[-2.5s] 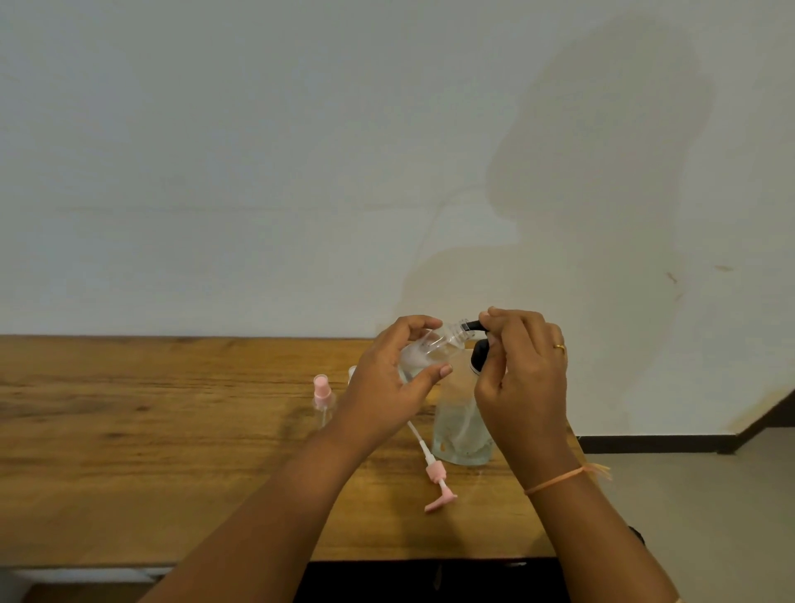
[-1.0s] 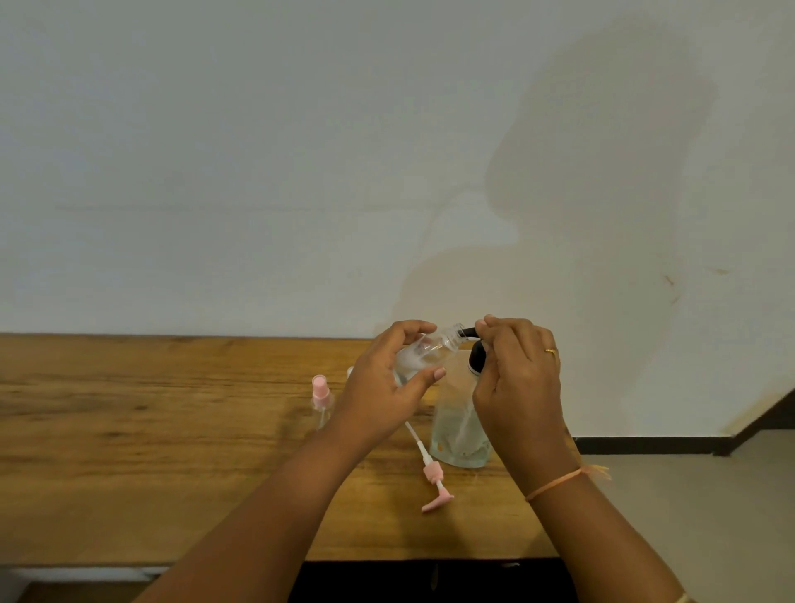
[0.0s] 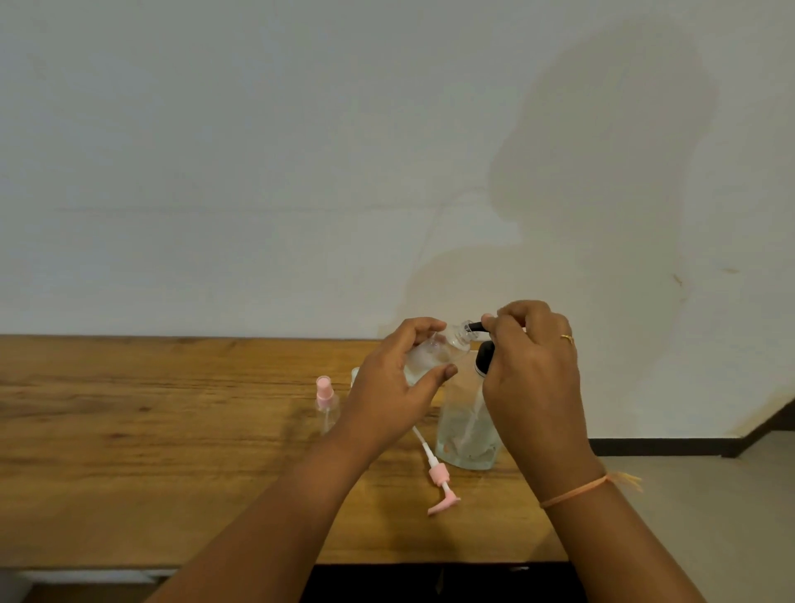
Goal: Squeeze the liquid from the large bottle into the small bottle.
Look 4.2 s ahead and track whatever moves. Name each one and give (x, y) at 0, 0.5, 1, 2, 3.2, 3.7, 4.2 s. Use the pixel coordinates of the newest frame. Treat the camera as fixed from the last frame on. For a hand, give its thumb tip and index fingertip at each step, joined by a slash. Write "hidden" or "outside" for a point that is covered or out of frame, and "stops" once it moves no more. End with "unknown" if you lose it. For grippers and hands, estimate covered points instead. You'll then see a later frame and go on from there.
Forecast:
right hand: (495, 354)/(492, 325) (496, 351)/(492, 324) (497, 361)/(492, 323) (494, 369)/(488, 335) (484, 359)/(485, 328) (503, 343)/(492, 326) (497, 338)/(489, 324)

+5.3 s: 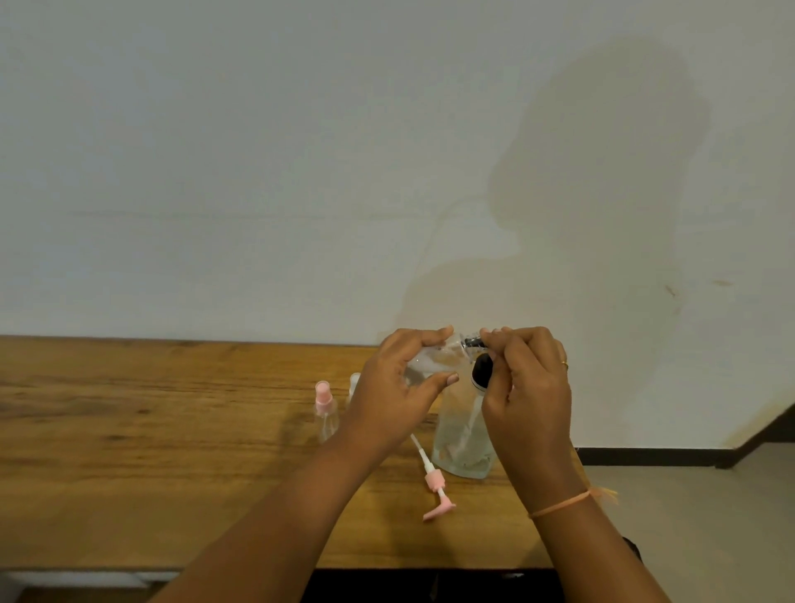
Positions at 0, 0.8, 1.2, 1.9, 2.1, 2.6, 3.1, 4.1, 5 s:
left hand: (459, 373)/(454, 326) (457, 378)/(456, 332) (456, 373)/(459, 329) (459, 378)/(457, 339) (459, 380)/(457, 341) (459, 381)/(457, 342) (459, 375)/(457, 346) (460, 373)/(459, 328) (456, 382)/(453, 336)

